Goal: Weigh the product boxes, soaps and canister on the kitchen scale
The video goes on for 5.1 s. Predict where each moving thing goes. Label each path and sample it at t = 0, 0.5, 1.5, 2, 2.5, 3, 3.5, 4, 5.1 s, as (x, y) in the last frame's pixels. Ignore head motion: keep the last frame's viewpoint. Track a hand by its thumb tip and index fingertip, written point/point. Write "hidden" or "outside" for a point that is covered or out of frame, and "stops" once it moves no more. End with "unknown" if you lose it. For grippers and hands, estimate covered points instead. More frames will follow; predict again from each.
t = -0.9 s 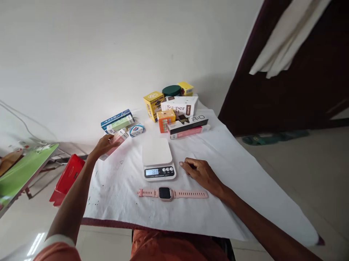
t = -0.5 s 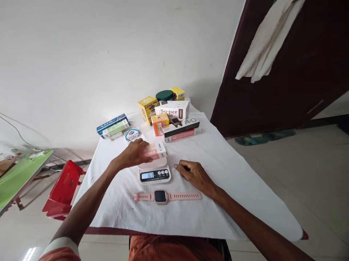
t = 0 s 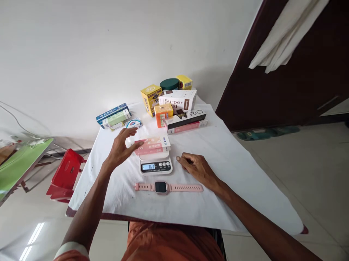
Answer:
pink toothpaste box: (153, 146) (153, 146) (187, 114) stops
light green toothpaste box: (117, 118) (117, 118) (117, 118) (117, 118) (117, 118) (118, 117) (117, 120) (130, 130) (155, 142)
left hand: (143, 144)/(139, 131) (148, 149)/(146, 136) (189, 119)/(183, 112) (179, 120)/(176, 108) (118, 116)/(112, 113) (123, 120)/(117, 115) (120, 127)/(116, 117) (130, 140)/(128, 126) (144, 143)/(142, 131)

